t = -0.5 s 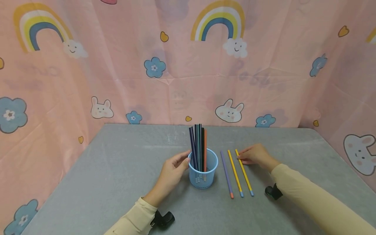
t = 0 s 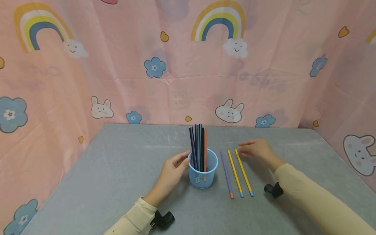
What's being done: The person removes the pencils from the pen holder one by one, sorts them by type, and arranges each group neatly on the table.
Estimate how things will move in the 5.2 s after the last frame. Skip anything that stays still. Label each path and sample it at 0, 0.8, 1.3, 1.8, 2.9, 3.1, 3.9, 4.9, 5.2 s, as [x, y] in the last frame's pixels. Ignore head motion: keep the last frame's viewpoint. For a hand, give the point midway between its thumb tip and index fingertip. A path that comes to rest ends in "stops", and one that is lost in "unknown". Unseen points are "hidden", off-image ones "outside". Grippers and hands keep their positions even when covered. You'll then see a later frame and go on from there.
orange pencil with yellow eraser: [206, 154] [206, 154] [206, 154] [205, 154] [209, 153] [210, 151] [219, 134] [245, 144] [252, 150]
right hand: [242, 147] [224, 139] [216, 139] [211, 139] [214, 136] [216, 134] [227, 117] [247, 126] [254, 131]

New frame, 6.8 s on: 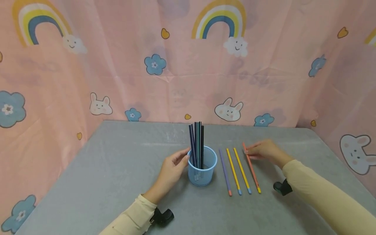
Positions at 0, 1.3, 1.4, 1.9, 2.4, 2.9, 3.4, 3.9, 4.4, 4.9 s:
black pencil: [202, 151] [202, 151] [202, 151] [202, 151] [202, 152] [203, 151] [211, 141] [214, 138] [219, 133] [232, 133]
right hand: [249, 151] [232, 141] [228, 139] [213, 135] [207, 135] [209, 134] [218, 125] [221, 121] [226, 118] [239, 116]

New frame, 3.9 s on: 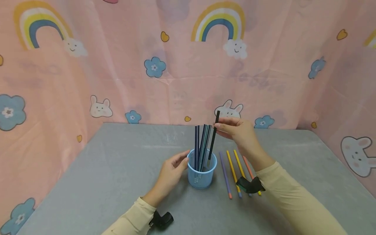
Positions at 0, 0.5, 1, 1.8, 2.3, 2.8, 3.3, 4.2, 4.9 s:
black pencil: [213, 140] [218, 135] [231, 135] [253, 148] [260, 151] [264, 155] [263, 159] [260, 166] [259, 169]
right hand: [221, 123] [225, 120] [238, 118] [256, 130] [263, 132] [267, 135] [264, 140] [259, 147] [257, 153]

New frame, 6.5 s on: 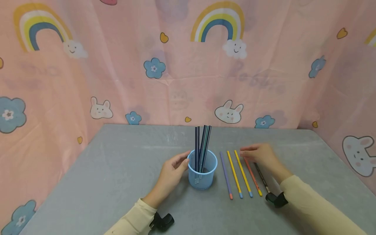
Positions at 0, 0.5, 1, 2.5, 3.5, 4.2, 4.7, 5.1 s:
dark blue striped pencil: [196, 154] [196, 154] [196, 154] [196, 154] [196, 154] [196, 154] [193, 141] [189, 129]
left hand: [196, 155] [196, 155] [195, 155] [196, 155] [202, 138] [203, 137] [198, 125] [194, 113]
right hand: [244, 151] [228, 154] [223, 157] [220, 158] stops

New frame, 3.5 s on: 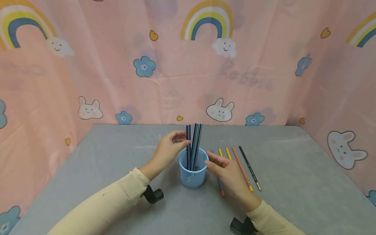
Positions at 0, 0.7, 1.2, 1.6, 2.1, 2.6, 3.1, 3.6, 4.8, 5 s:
dark blue striped pencil: [187, 153] [187, 152] [184, 140] [180, 128] [171, 128] [166, 138] [165, 149] [166, 158] [164, 168] [164, 169]
left hand: [194, 137] [194, 136] [189, 123] [184, 112] [174, 110] [171, 118] [173, 130] [174, 139] [174, 152] [174, 153]

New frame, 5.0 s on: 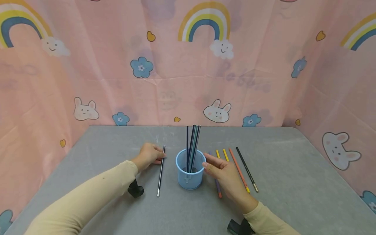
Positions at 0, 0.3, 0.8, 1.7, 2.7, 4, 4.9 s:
dark blue striped pencil: [187, 153] [187, 153] [187, 153] [187, 153] [188, 153] [184, 147] [182, 136]
left hand: [171, 154] [171, 154] [172, 154] [182, 141] [194, 138] [188, 131] [186, 121]

